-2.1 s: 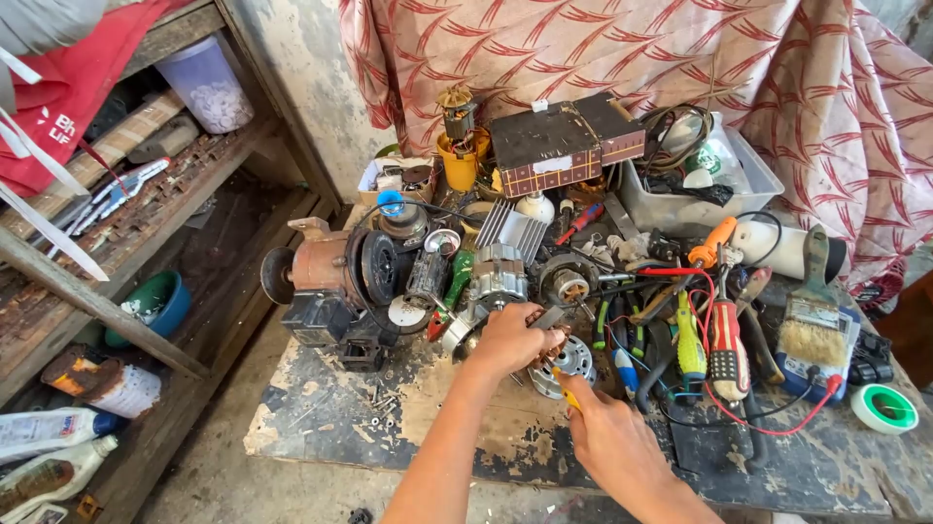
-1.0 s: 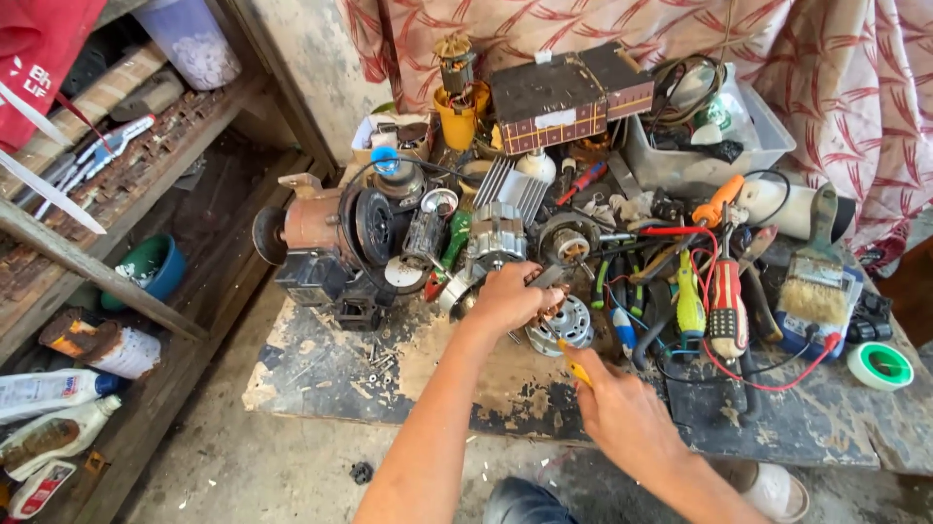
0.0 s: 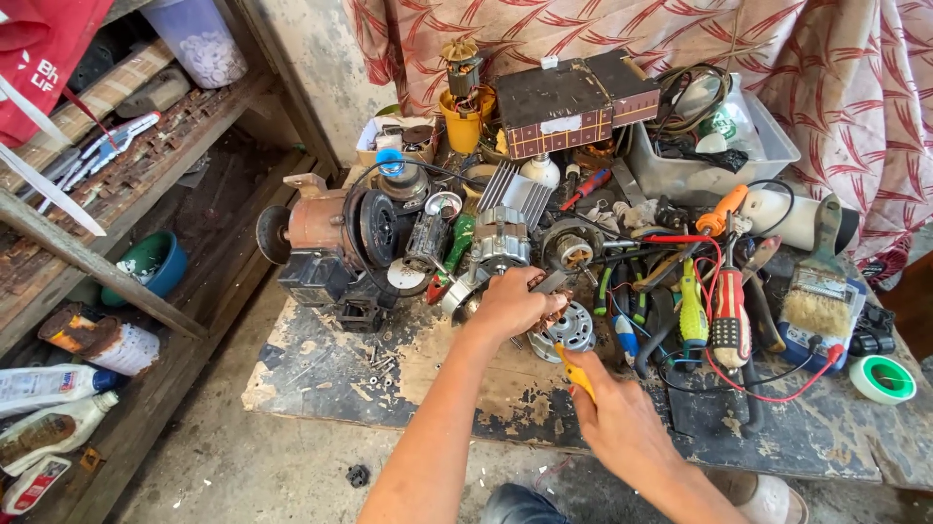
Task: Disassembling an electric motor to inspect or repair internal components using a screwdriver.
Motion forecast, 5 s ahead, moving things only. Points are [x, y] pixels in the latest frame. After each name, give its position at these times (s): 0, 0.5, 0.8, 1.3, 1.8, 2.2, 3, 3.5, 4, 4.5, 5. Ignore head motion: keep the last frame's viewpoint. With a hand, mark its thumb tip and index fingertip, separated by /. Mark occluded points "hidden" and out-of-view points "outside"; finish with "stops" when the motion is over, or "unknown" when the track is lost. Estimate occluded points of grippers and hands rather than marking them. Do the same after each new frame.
yellow-handled screwdriver: [576, 374] [589, 368] [584, 373] [584, 369] [582, 373] [590, 370] [597, 368] [603, 369] [606, 383] [613, 324] [620, 362]
left hand: [558, 303]/[548, 280] [561, 304]/[542, 276] [561, 304]/[548, 279] [564, 303]/[544, 276] [563, 307]/[543, 277] [564, 307]/[544, 279] [563, 304]/[554, 291] [554, 305]/[538, 288] [548, 335]/[518, 288] [463, 317]/[443, 278] [475, 323]/[454, 289]
right hand: [582, 396]/[562, 355] [596, 391]/[575, 352] [590, 398]/[571, 360] [587, 394]/[571, 357] [587, 397]/[572, 360] [597, 392]/[580, 361] [596, 382]/[582, 352] [602, 385]/[588, 352] [602, 392]/[590, 360] [623, 356]/[606, 312] [615, 324]/[610, 290]

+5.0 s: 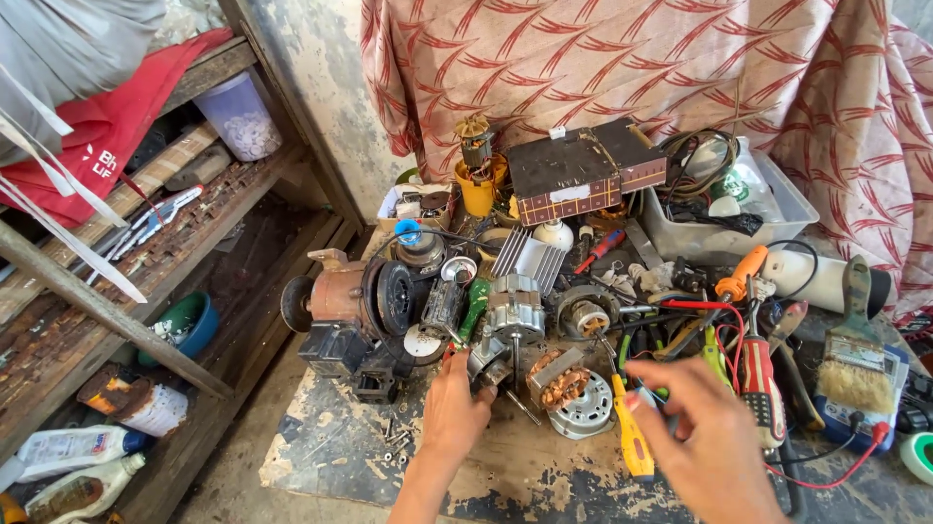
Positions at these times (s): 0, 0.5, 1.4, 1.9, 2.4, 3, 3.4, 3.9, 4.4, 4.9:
motor stator with copper windings: [560, 380] [555, 375] [582, 383] [562, 370] [573, 374] hidden hidden hidden [592, 375] [592, 375]
rotor with shaft and gray gearbox housing: [490, 367] [488, 370] [471, 373] [480, 380] [477, 385] [486, 390] [488, 380] stops
left hand: [488, 394]/[467, 358] [502, 395]/[469, 363] [493, 368]/[455, 350] [502, 369]/[449, 352] [471, 372]/[452, 364] [488, 359]/[479, 350] [486, 345]/[483, 346] [496, 340]/[496, 335] [497, 337]/[497, 335] [505, 336]/[509, 322]
right hand: [630, 403]/[623, 366] [540, 407]/[566, 337] [576, 388]/[580, 342] [551, 394]/[561, 329] [556, 403]/[563, 336] [484, 370]/[516, 407] [498, 408]/[498, 362] [488, 403]/[499, 352] [512, 404]/[502, 360] [493, 355]/[492, 387]

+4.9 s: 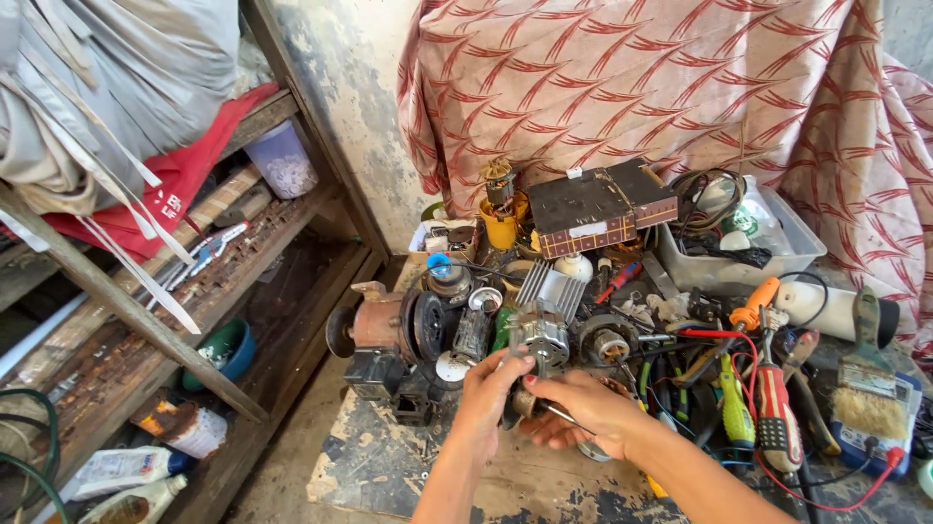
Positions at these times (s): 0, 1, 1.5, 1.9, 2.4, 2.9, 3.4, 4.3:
rotor with shaft and gray gearbox housing: [520, 400] [523, 388] [521, 399] [512, 397] [520, 381] [529, 388] [550, 391] [551, 385]
left hand: [533, 363]/[536, 350] [537, 360]/[537, 348] [529, 355]/[518, 345] [521, 361]/[524, 361] [531, 353]/[532, 366] [549, 361]/[543, 364] [562, 359]/[557, 360] [572, 360]/[568, 362]
right hand: [522, 381]/[521, 410] [535, 366]/[517, 406] [524, 377]/[524, 402] [515, 397]/[521, 405] [519, 389]/[530, 402] [531, 377]/[542, 391] [555, 392]/[565, 404] [542, 372]/[548, 400]

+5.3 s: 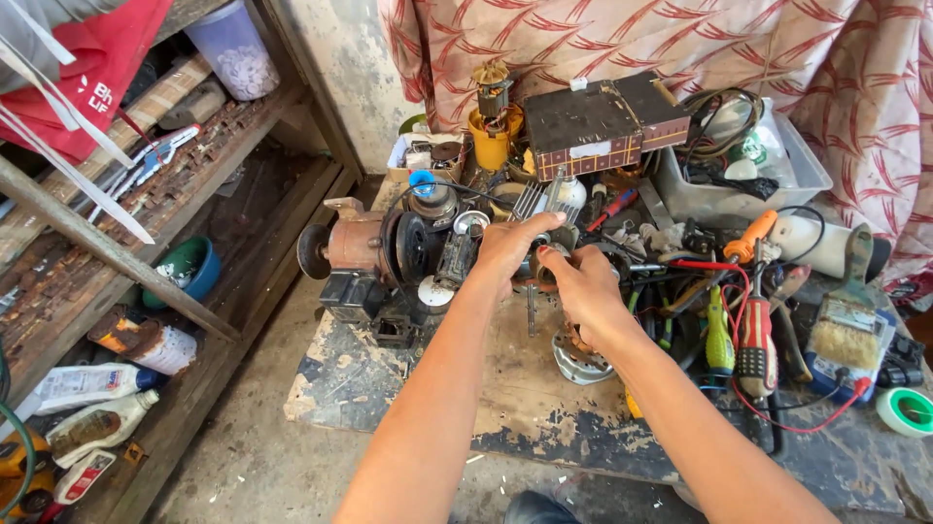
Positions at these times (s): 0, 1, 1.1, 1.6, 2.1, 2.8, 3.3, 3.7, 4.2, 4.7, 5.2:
rotor with shaft and gray gearbox housing: [544, 263] [533, 271] [530, 272] [522, 283] [525, 288] [519, 288] [522, 294] [528, 292] [521, 286] stops
left hand: [565, 217]/[542, 232] [527, 243]/[514, 268] [521, 252]/[514, 273] [500, 263]/[498, 291] [504, 264]/[509, 285] [494, 265]/[496, 285] [498, 270]/[508, 290] [504, 270]/[512, 285] [488, 269]/[500, 281] [486, 259]/[498, 273] [496, 257]/[509, 276]
right hand: [552, 249]/[557, 266] [515, 293]/[547, 279] [522, 289]/[553, 283] [508, 313]/[531, 291] [528, 271]/[530, 304] [515, 277]/[520, 309] [508, 292]/[514, 323] [515, 306]/[543, 328] [506, 301]/[523, 320] [502, 290]/[509, 313] [508, 283]/[519, 306]

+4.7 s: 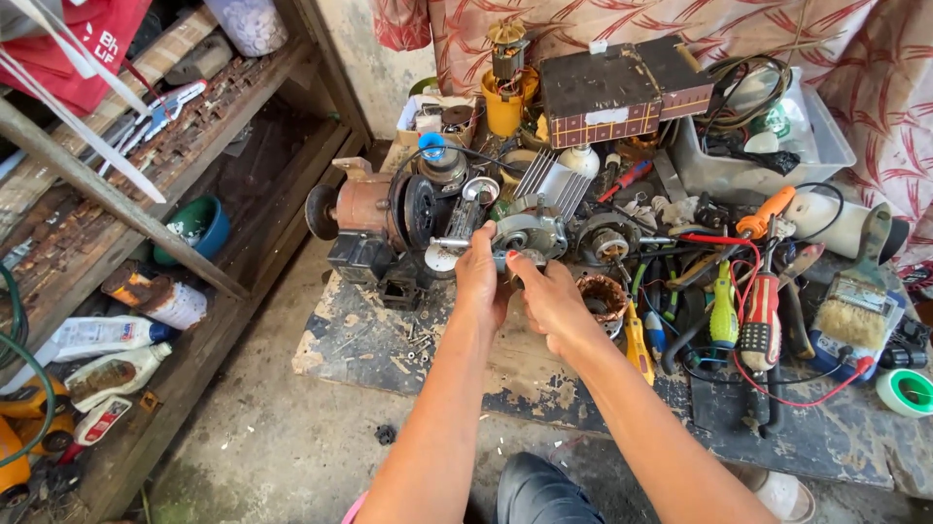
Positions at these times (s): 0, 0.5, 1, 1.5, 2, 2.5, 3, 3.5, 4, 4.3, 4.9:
rotor with shaft and gray gearbox housing: [525, 246] [530, 249] [520, 257] [523, 243] [506, 249] [514, 239] [513, 236] [508, 240] [499, 247] [493, 251] [484, 248]
left hand: [495, 224]/[506, 239] [506, 222]/[518, 242] [508, 237]/[500, 253] [508, 216]/[501, 235] [491, 224]/[494, 240] [502, 218]/[498, 235] [498, 214]/[500, 230] [495, 218]/[498, 234] [487, 227]/[493, 242] [488, 223]/[476, 242] [478, 222]/[475, 235]
right hand: [511, 254]/[516, 278] [516, 248]/[526, 272] [507, 269]/[538, 270] [503, 255]/[540, 265] [503, 263]/[535, 270] [494, 262]/[537, 244] [500, 255]/[513, 276] [495, 248]/[515, 267] [488, 241]/[505, 265] [486, 256]/[505, 279] [480, 251]/[490, 279]

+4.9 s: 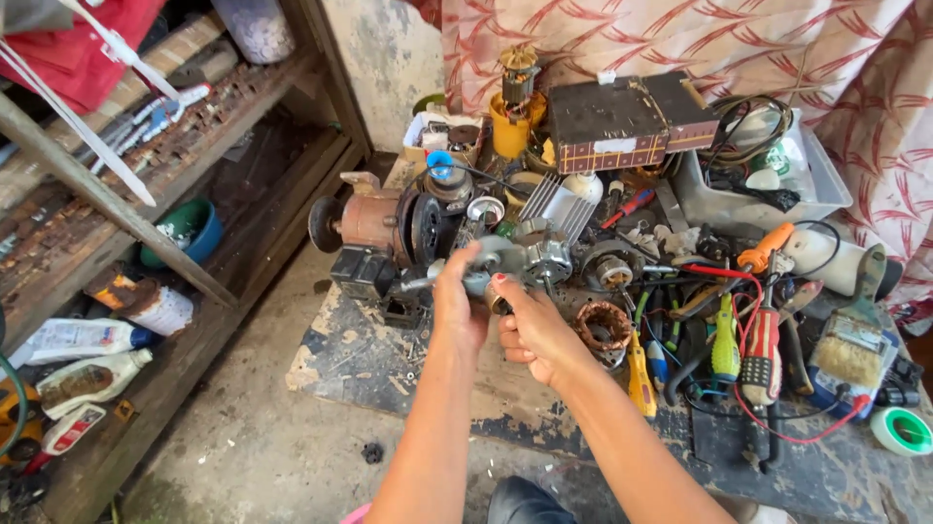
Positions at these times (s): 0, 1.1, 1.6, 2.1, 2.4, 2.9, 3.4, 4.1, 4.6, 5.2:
motor stator with copper windings: [604, 327] [604, 327] [604, 327] [604, 327] [592, 324] [598, 322] [537, 336] [491, 322] [567, 321] [562, 328]
rotor with shaft and gray gearbox housing: [493, 272] [505, 270] [511, 270] [528, 287] [502, 313] [487, 322] [483, 314] [471, 312] [487, 311] [494, 315]
left hand: [488, 246]/[482, 258] [501, 243]/[490, 260] [502, 242]/[502, 263] [516, 258]/[504, 276] [499, 282]/[491, 291] [467, 290]/[476, 308] [460, 284]/[476, 302] [461, 279]/[488, 300] [464, 278]/[465, 320] [466, 293]/[471, 321]
right hand: [490, 276]/[498, 303] [494, 273]/[501, 300] [509, 252]/[516, 285] [512, 303]/[541, 303] [575, 307]/[592, 297] [571, 340]/[599, 291] [507, 369]/[527, 301] [474, 354]/[488, 284] [538, 319]/[561, 285] [543, 353]/[565, 264]

